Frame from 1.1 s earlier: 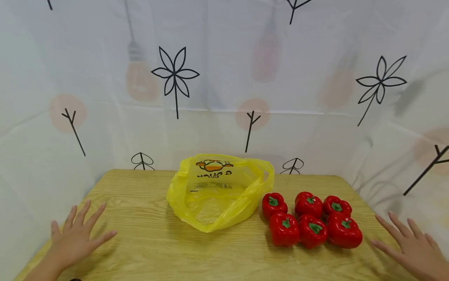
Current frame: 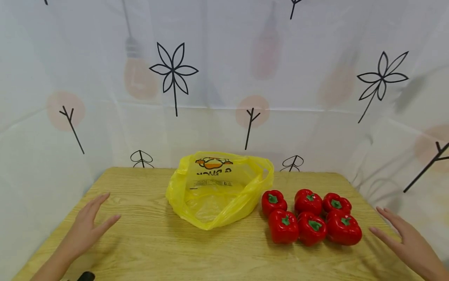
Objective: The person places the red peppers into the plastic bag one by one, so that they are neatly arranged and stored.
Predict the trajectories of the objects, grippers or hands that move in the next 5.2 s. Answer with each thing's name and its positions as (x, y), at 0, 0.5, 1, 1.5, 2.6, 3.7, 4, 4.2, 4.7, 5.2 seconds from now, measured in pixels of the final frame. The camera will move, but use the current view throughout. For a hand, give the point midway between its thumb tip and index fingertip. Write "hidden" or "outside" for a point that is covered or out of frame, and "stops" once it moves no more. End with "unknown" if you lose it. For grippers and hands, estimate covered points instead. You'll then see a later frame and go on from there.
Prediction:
left hand: (119, 203) (126, 199) (141, 193) (159, 185) (184, 170) (183, 172) (182, 173) (178, 175) (175, 176) (175, 177)
right hand: (383, 216) (380, 213) (375, 212) (371, 211) (358, 211) (338, 208) (331, 210) (325, 213) (312, 220) (302, 221)

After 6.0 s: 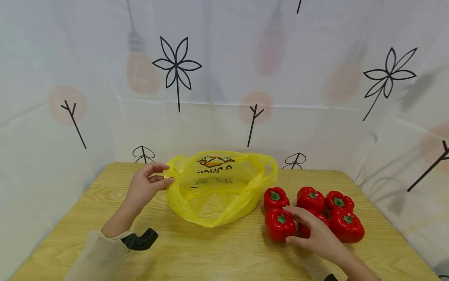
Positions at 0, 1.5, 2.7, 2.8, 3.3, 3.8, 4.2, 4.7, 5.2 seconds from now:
red bell pepper: (281, 224) (273, 220) (265, 204) (264, 202) (262, 196) (258, 191) (252, 186) (244, 182) (236, 179)
right hand: (291, 225) (283, 219) (276, 202) (275, 202) (274, 196) (269, 191) (263, 186) (253, 181) (245, 178)

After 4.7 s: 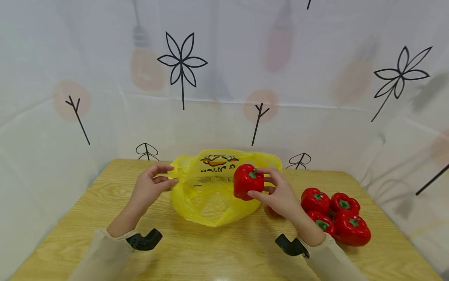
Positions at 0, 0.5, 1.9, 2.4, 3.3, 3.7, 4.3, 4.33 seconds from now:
red bell pepper: (248, 182) (241, 179) (222, 167) (213, 164) (203, 166) (199, 172) (199, 181) (199, 181)
right hand: (258, 181) (250, 178) (230, 165) (222, 163) (210, 165) (205, 171) (205, 179) (205, 179)

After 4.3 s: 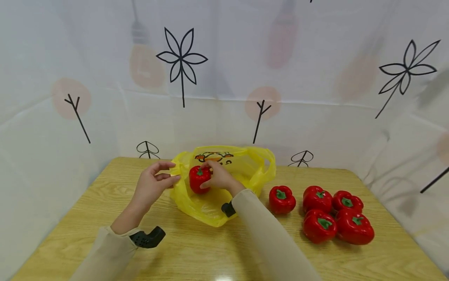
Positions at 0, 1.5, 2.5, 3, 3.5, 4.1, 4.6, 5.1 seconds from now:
right hand: (206, 178) (211, 165) (228, 170) (236, 179) (247, 186) (259, 190) (267, 193) (276, 192)

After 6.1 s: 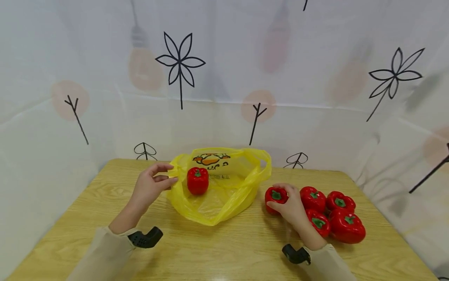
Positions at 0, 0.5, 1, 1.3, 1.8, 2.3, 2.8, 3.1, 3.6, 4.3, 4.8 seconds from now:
red bell pepper: (276, 201) (275, 199) (275, 199) (274, 197) (275, 195) (271, 193) (264, 188) (259, 186) (251, 182) (243, 177) (239, 174)
right hand: (278, 195) (277, 198) (276, 196) (277, 194) (277, 192) (272, 190) (265, 186) (260, 184) (252, 181) (244, 174) (241, 171)

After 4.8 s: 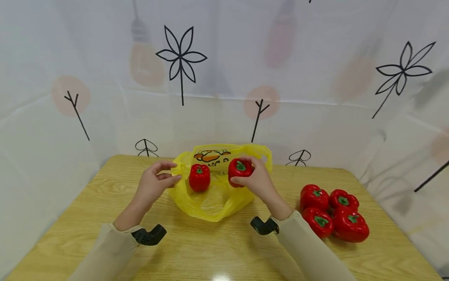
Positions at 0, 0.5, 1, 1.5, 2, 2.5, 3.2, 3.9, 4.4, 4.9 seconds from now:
red bell pepper: (241, 172) (231, 167) (222, 162) (218, 167) (216, 173) (216, 175) stops
right hand: (242, 169) (233, 164) (223, 158) (219, 164) (218, 171) (219, 169) (223, 163) (227, 170) (238, 175) (251, 182)

